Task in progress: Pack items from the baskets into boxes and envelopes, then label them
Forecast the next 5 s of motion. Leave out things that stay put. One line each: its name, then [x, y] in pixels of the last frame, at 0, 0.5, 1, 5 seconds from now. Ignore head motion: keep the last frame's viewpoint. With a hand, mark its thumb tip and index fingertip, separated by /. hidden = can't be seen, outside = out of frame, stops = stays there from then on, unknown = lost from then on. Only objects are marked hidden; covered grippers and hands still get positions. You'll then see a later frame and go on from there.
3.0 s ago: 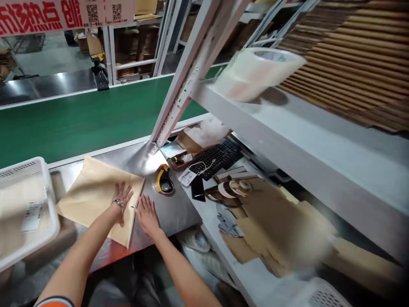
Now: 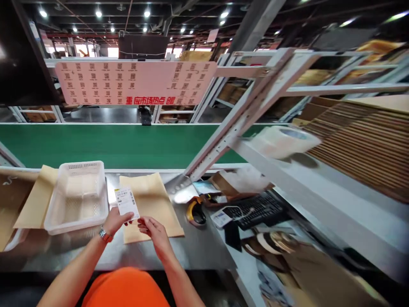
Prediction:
white shipping label: [127, 203] [146, 211] [148, 214] [151, 220]
left hand: [134, 212]/[131, 216] [157, 224]/[152, 227] [161, 226]/[155, 230] [150, 229]/[151, 227]
right hand: [145, 217]/[139, 219] [161, 228]/[155, 229] [166, 230]/[159, 233] [165, 221]/[163, 221]

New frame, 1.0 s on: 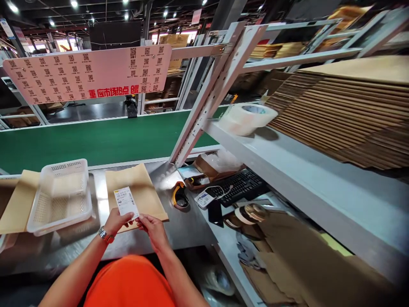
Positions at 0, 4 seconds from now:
white shipping label: [126, 203] [134, 209]
right hand: [139, 215]/[136, 219] [147, 208]/[146, 208]

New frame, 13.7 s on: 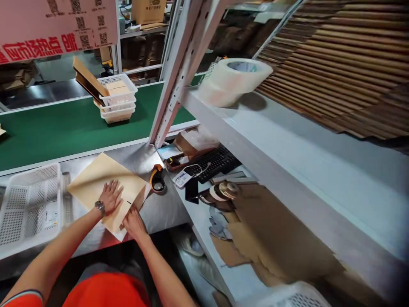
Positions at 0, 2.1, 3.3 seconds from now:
right hand: [123, 217]/[121, 205] outside [132, 212]/[136, 201]

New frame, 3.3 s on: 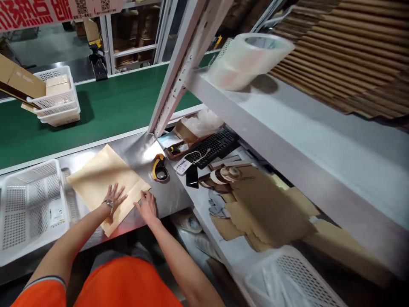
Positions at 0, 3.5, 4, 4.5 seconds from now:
tan padded envelope: [107, 186] [101, 194] stops

